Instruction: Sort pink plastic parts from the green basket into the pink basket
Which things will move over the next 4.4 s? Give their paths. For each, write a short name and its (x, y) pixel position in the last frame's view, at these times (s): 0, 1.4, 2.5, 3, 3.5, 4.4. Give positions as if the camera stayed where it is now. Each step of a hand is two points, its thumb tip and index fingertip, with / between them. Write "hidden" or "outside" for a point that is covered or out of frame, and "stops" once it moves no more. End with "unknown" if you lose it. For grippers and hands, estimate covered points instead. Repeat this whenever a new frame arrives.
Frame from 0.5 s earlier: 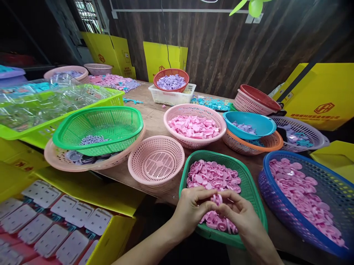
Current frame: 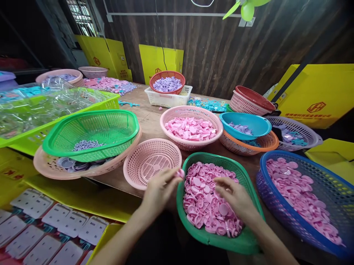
small pink plastic part: (180, 174) (157, 180) stops
small pink plastic part: hidden (236, 186) (213, 195) (212, 198) (189, 173) (149, 158)
left hand: (178, 180)/(181, 168) (225, 188)/(221, 189) (209, 204)/(204, 195) (210, 207)/(210, 194) (183, 179)/(185, 171) (212, 187)/(214, 188)
right hand: (216, 187)/(212, 184) (233, 189)/(232, 186) (214, 202)/(211, 188) (213, 205)/(209, 191) (220, 185)/(216, 174) (230, 187)/(232, 190)

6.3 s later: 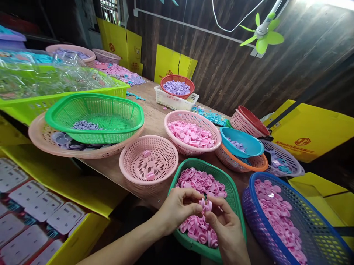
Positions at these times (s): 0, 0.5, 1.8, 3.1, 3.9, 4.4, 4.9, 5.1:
small pink plastic part: (206, 205) (197, 199) (142, 157) stops
small pink plastic part: hidden hidden hidden (209, 199) (208, 204) (171, 179) (146, 162) (146, 162)
left hand: (206, 211)/(207, 203) (195, 197)/(199, 192) unknown
right hand: (207, 213)/(209, 198) (203, 204)/(202, 189) (211, 195)/(208, 195) (212, 206)/(208, 190) (210, 210)/(207, 192) (210, 196)/(206, 182) (210, 196)/(207, 199) (209, 192)/(207, 195)

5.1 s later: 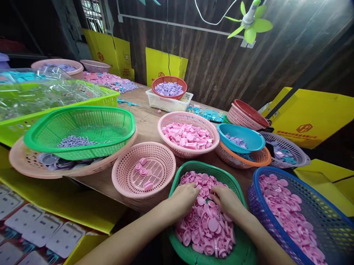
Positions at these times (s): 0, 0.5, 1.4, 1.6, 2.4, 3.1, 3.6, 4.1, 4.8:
small pink plastic part: hidden hidden (237, 201) (241, 206) (212, 243) (203, 263) (195, 233) (173, 196) (154, 165)
left hand: (192, 198)/(198, 194) (187, 193)/(190, 189) (218, 206)/(220, 209) (216, 203)/(218, 208) outside/(215, 245) outside (190, 241)/(201, 231) (160, 176)/(166, 160) (206, 206)/(209, 206)
right hand: (211, 196)/(210, 200) (205, 201)/(200, 193) (237, 202)/(235, 201) (239, 210)/(236, 203) outside/(212, 252) outside (196, 252)/(195, 232) (200, 199)/(194, 192) (238, 210)/(235, 203)

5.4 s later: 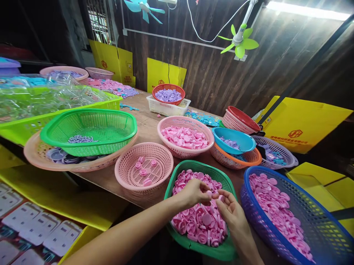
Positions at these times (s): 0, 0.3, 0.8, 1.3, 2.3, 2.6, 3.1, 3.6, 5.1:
small pink plastic part: (218, 197) (204, 197) (196, 200) (195, 200) (190, 195) (166, 183) (137, 169) stops
small pink plastic part: hidden hidden hidden hidden hidden hidden hidden (220, 193) (202, 197)
left hand: (213, 196)/(212, 196) (205, 194)/(207, 193) (200, 200)/(207, 200) (197, 203)/(197, 195) (189, 192)/(192, 187) (158, 164)/(159, 151) (188, 175)/(190, 176) (199, 182)/(200, 180) (204, 204)/(208, 202)
right hand: (217, 199)/(217, 191) (206, 203)/(204, 188) (200, 204)/(198, 194) (199, 208)/(201, 196) (194, 198)/(192, 190) (196, 181)/(191, 175) (217, 188)/(212, 184) (227, 192)/(220, 188) (205, 199)/(200, 190)

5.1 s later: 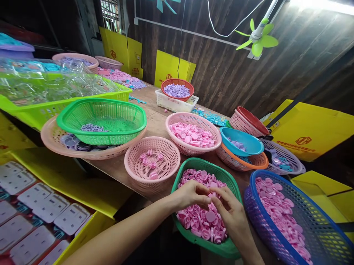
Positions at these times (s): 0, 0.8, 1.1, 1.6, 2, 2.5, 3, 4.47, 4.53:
small pink plastic part: (212, 195) (209, 195) (208, 196) (208, 196) (170, 156) (149, 153) stops
small pink plastic part: hidden hidden hidden hidden hidden hidden (222, 184) (211, 194) (210, 193)
left hand: (214, 202)/(217, 200) (211, 204)/(208, 196) (209, 204)/(208, 202) (209, 204)/(208, 207) (172, 163)/(171, 160) (186, 172)/(189, 164) (204, 182)/(206, 182) (211, 198)/(215, 190) (211, 198)/(214, 189)
right hand: (214, 197)/(209, 188) (213, 199)/(210, 188) (212, 200)/(210, 190) (208, 200)/(206, 191) (214, 184)/(210, 177) (210, 177)/(208, 178) (223, 186)/(221, 181) (215, 198)/(212, 190) (214, 198)/(211, 190)

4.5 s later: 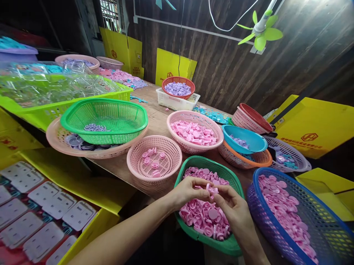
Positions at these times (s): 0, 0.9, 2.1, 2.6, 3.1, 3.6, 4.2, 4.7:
small pink plastic part: (211, 191) (198, 187) (155, 158) stops
small pink plastic part: hidden hidden (220, 184) (216, 184) (208, 187) (208, 187) (210, 188) (206, 188)
right hand: (215, 196)/(213, 188) (201, 189)/(199, 186) (222, 185)/(220, 180) (218, 187)/(214, 182) (212, 191)/(209, 182) (210, 192)/(208, 187) (212, 191)/(210, 185) (208, 194)/(207, 187)

